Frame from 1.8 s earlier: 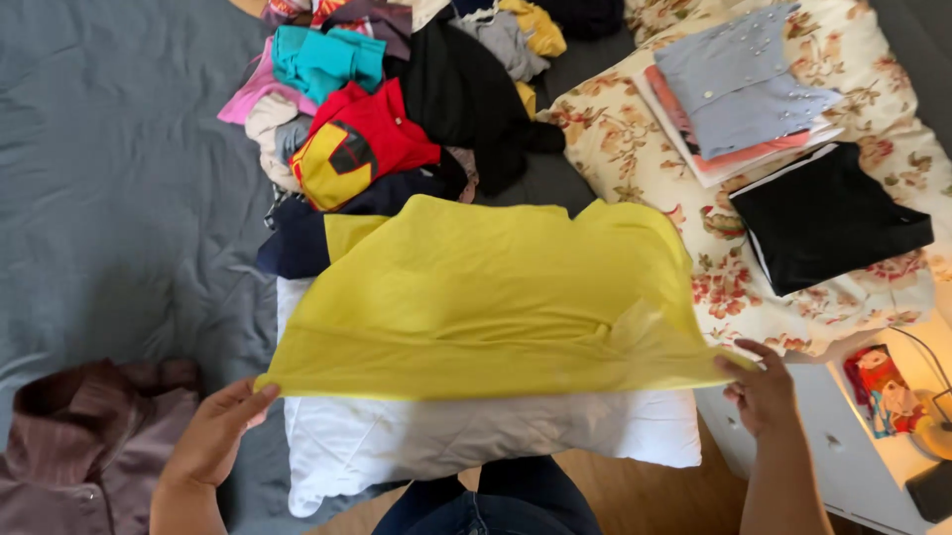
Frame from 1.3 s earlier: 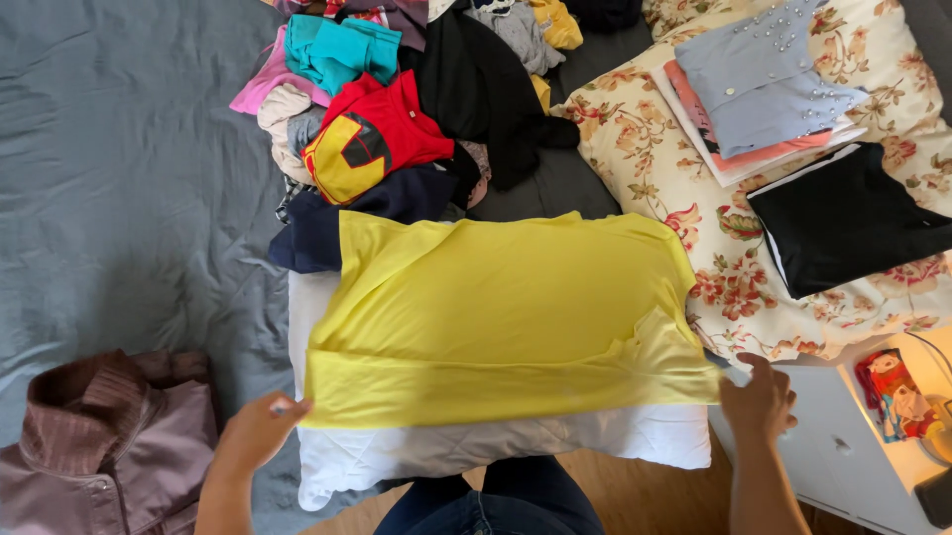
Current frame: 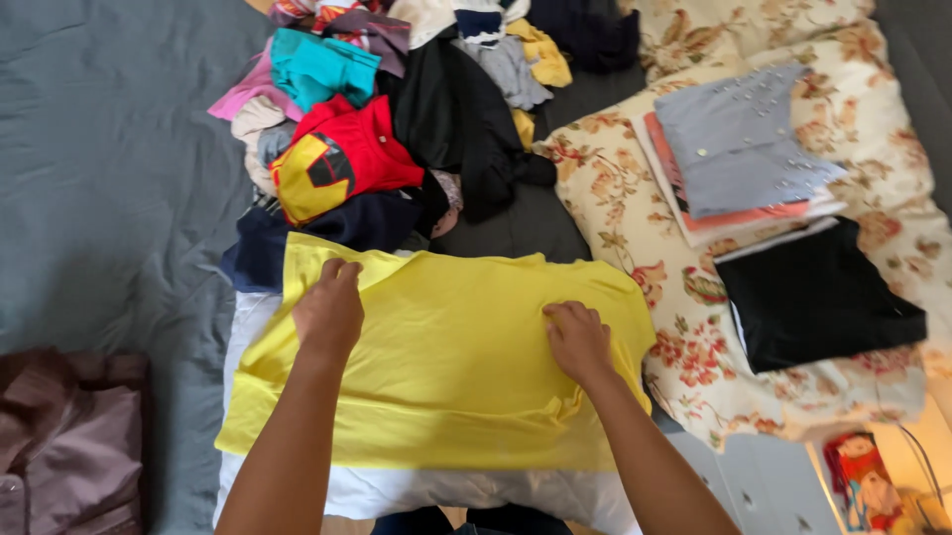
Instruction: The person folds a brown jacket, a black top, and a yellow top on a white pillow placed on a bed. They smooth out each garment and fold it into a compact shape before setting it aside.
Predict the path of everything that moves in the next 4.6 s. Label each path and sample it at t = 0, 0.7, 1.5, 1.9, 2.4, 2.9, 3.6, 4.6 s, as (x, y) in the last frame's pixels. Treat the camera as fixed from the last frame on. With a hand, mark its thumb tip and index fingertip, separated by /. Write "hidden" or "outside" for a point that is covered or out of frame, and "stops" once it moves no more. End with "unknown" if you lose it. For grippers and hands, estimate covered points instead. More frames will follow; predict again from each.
yellow top: (446, 361) (446, 348) (445, 353) (424, 390) (414, 416) (429, 414) (446, 404) (444, 400)
left hand: (348, 288)/(357, 270) (276, 239)/(278, 227) (270, 258)/(274, 252) (223, 326)/(229, 321) (203, 356)/(204, 344) (211, 385)/(217, 373) (582, 417)/(572, 395) (572, 379)/(560, 338)
right hand: (551, 327)/(548, 311) (552, 265)/(554, 246) (617, 268)/(615, 249) (648, 361)/(640, 345) (648, 412)/(637, 394) (646, 429)/(633, 414) (625, 392)/(622, 370) (664, 350)/(654, 353)

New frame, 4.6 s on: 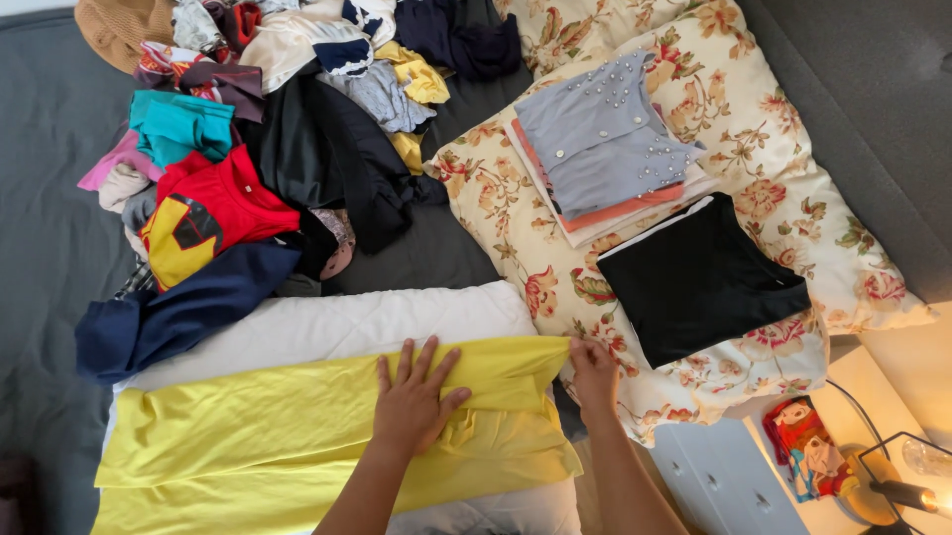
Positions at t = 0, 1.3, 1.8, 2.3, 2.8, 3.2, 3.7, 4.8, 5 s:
yellow top: (339, 438) (308, 462) (309, 456) (312, 454) (308, 452) (335, 490) (393, 472) (389, 454) (391, 447)
left hand: (466, 392)/(454, 350) (106, 434)/(100, 410) (158, 406)/(148, 402) (142, 399)/(154, 397) (155, 439)/(153, 429) (192, 506)/(218, 424) (247, 517)/(272, 446) (268, 387)/(263, 386) (270, 386)/(265, 379)
right hand: (573, 339)/(568, 344) (360, 468)/(376, 423) (274, 483)/(280, 434) (277, 480)/(282, 431) (228, 495)/(234, 444) (335, 463)/(300, 443) (383, 471)/(406, 428) (396, 453)/(419, 424) (354, 469)/(382, 434)

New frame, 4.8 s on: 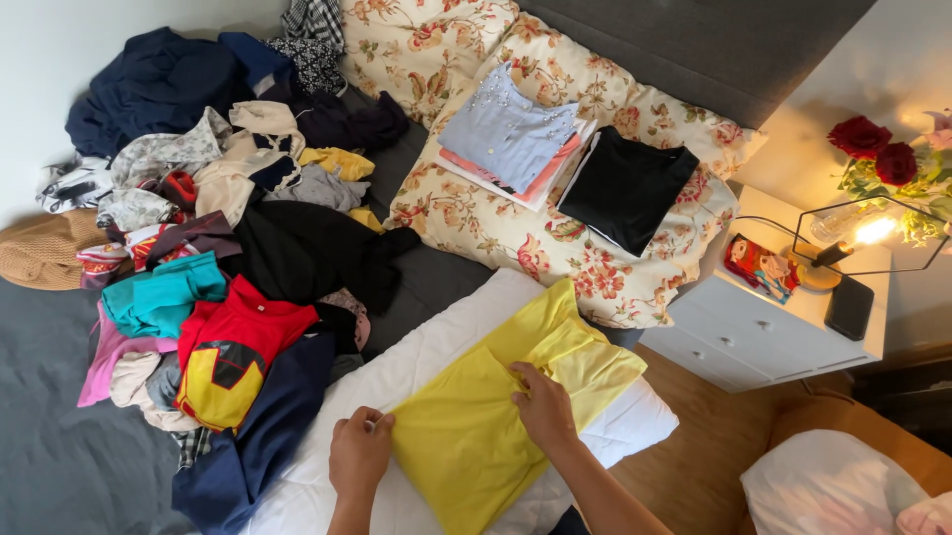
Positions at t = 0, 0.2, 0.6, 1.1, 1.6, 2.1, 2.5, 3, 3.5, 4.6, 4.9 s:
yellow top: (509, 401) (505, 400) (509, 396) (415, 451) (482, 430) (484, 423) (484, 430) (483, 429) (475, 361) (514, 421) (523, 263)
left hand: (388, 417)/(380, 424) (389, 414)/(378, 418) (399, 419)/(383, 414) (263, 454)/(269, 435) (469, 376)/(465, 345) (425, 404)/(411, 386) (411, 405)/(397, 404) (432, 430)/(403, 434) (498, 418)/(490, 404) (458, 451)/(456, 413) (468, 268)/(473, 239)
right hand: (513, 397)/(516, 366) (495, 420)/(499, 383) (446, 514)/(431, 492) outside (552, 443)/(527, 422) (551, 417)/(536, 397) (540, 416)/(514, 388) (543, 411)/(524, 383) (535, 341)/(488, 357) (579, 432)/(553, 395) (568, 277)/(554, 251)

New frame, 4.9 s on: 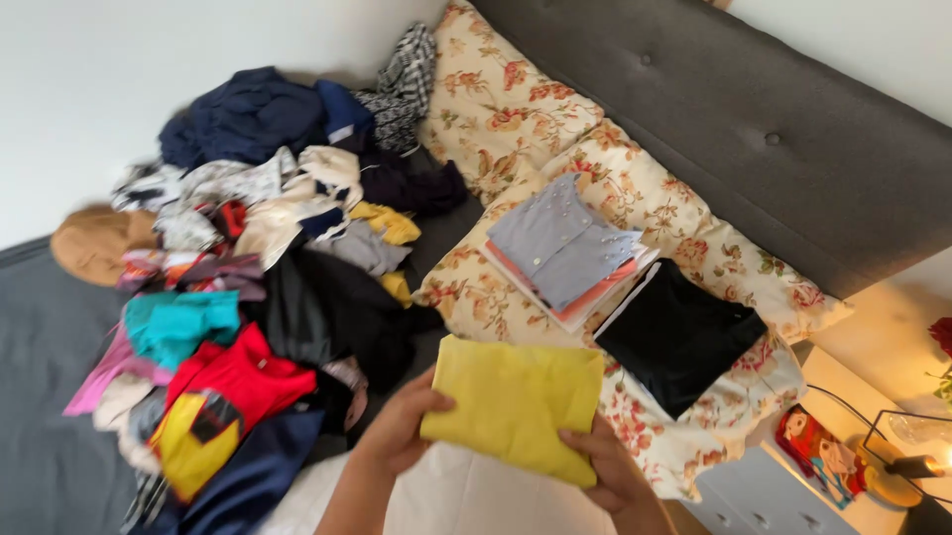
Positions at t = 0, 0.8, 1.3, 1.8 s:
yellow top: (516, 404) (549, 234) stops
left hand: (450, 404)/(468, 362) (484, 225)/(475, 210) (481, 235)/(469, 217) (525, 240)/(518, 220)
right hand: (563, 436)/(558, 391) (556, 273)/(584, 257) (577, 260)/(624, 246) (526, 257)/(531, 235)

